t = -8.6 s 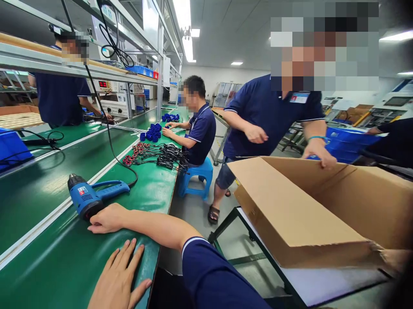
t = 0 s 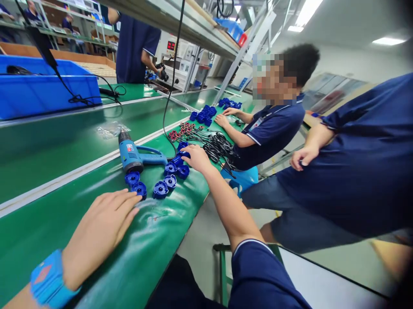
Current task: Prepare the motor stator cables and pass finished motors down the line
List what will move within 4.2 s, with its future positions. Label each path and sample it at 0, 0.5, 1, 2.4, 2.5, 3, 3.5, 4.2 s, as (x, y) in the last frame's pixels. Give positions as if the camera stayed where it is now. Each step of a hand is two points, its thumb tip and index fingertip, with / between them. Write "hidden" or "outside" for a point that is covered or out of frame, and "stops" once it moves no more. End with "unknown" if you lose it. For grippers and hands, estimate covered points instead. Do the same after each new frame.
blue plastic motor housing: (132, 179) (132, 179) (132, 179) (132, 179) (132, 179) (129, 182) (116, 188) (124, 196)
blue plastic motor housing: (139, 191) (138, 191) (132, 195) (138, 206) (137, 206) (127, 213) stops
blue plastic motor housing: (160, 190) (160, 190) (160, 190) (157, 202) (156, 202) (149, 211) stops
blue plastic motor housing: (170, 182) (170, 182) (170, 182) (170, 182) (170, 182) (169, 183) (174, 190) (149, 194)
left hand: (140, 212)/(141, 196) (142, 201)/(139, 189) (126, 193)/(120, 208) (147, 215)/(146, 195) (146, 212)/(146, 194) (131, 192)/(125, 190) (126, 192)/(120, 174) (128, 195)/(127, 182)
right hand: (183, 154)/(182, 150) (187, 154)/(184, 152) (187, 157)/(184, 155) (162, 203)/(160, 199) (160, 204)/(159, 200) (167, 190)/(171, 188) (172, 199)/(177, 188) (163, 206)/(158, 202)

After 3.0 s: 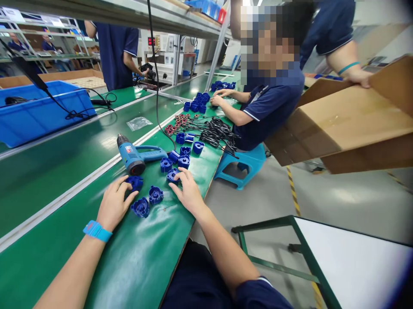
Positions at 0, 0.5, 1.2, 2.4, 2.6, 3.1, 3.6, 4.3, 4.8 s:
blue plastic motor housing: (135, 183) (124, 191) (133, 197) hidden hidden hidden hidden hidden hidden
blue plastic motor housing: (173, 177) (179, 182) (155, 191) (141, 204) hidden hidden hidden hidden hidden
blue plastic motor housing: (166, 165) (166, 165) (166, 165) (152, 189) (151, 198) (143, 194) (144, 197) hidden hidden
blue plastic motor housing: (184, 161) (184, 161) (184, 161) (184, 161) (180, 165) (168, 174) (157, 185) (149, 182) hidden
blue plastic motor housing: (174, 156) (174, 156) (174, 156) (174, 156) (174, 156) (174, 156) (174, 156) (170, 167) (155, 184)
left hand: (138, 192)/(133, 191) (133, 192)/(125, 178) (135, 195)/(133, 183) (153, 207)/(145, 181) (154, 208)/(154, 187) (150, 206)/(147, 184) (151, 207)/(147, 184) (161, 210)/(156, 185) (158, 210)/(154, 183)
right hand: (172, 184)/(175, 181) (178, 191)/(180, 180) (171, 199)/(165, 196) (154, 201)/(152, 183) (166, 174)/(168, 164) (168, 178)/(167, 165) (160, 176)/(158, 181) (164, 171)/(166, 161) (196, 153)/(196, 142)

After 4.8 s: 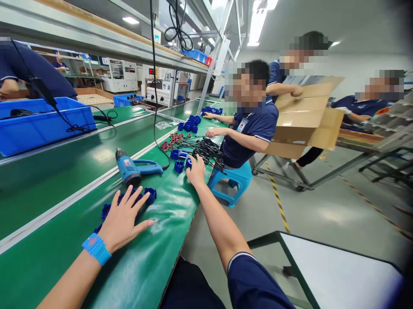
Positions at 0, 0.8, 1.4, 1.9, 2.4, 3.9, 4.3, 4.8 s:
blue plastic motor housing: (179, 167) (179, 167) (179, 167) (162, 182) (152, 185) hidden hidden hidden
blue plastic motor housing: (190, 163) (172, 187) (161, 195) (161, 195) (161, 195) hidden hidden hidden
left hand: (152, 221)/(150, 193) (157, 221)/(152, 194) (153, 218)/(150, 192) (154, 220)/(150, 193) (152, 222)/(149, 192) (143, 274)/(133, 233) (141, 290)/(138, 255) outside
right hand: (188, 168)/(188, 158) (168, 191)/(168, 179) (167, 189)/(168, 176) (166, 180)/(162, 174) (181, 160)/(182, 151) (104, 191)/(93, 191) (26, 213)/(5, 235) outside

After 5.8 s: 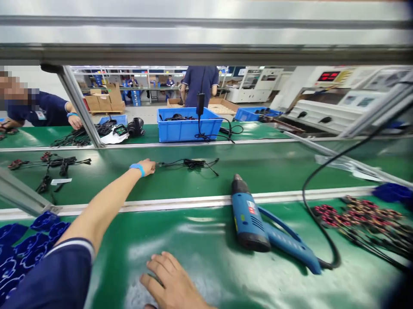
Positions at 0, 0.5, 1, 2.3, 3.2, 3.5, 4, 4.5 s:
motor stator with black cable: (184, 162) (133, 222) (138, 249) outside (224, 303) (225, 298) (228, 301) (226, 298)
motor stator with black cable: (188, 165) (136, 208) (150, 225) outside stops
left hand: (156, 173)/(153, 169) (119, 255)/(122, 253) (106, 269)/(110, 267) outside (174, 292)/(172, 280) (175, 287)/(174, 282) (179, 287)/(177, 277) (174, 286)/(171, 260)
right hand: outside/(140, 281) (178, 195)/(167, 183) (193, 209)/(192, 213) outside (183, 287)/(182, 274) (190, 284)/(187, 283) (188, 291)/(185, 284) (181, 273)/(180, 282)

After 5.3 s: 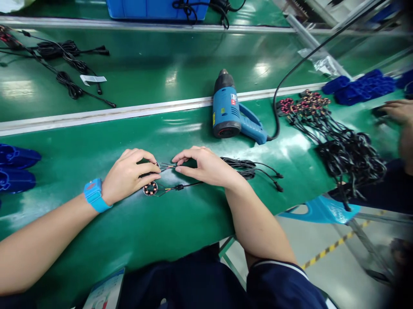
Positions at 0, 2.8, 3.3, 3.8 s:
motor stator with black cable: (203, 163) (191, 174) stops
bunch of stators with black cables: hidden (108, 58) (106, 56) (117, 57)
right hand: (177, 169)/(172, 163) (126, 67)/(124, 57) (123, 73)/(119, 54) (124, 59)/(124, 52)

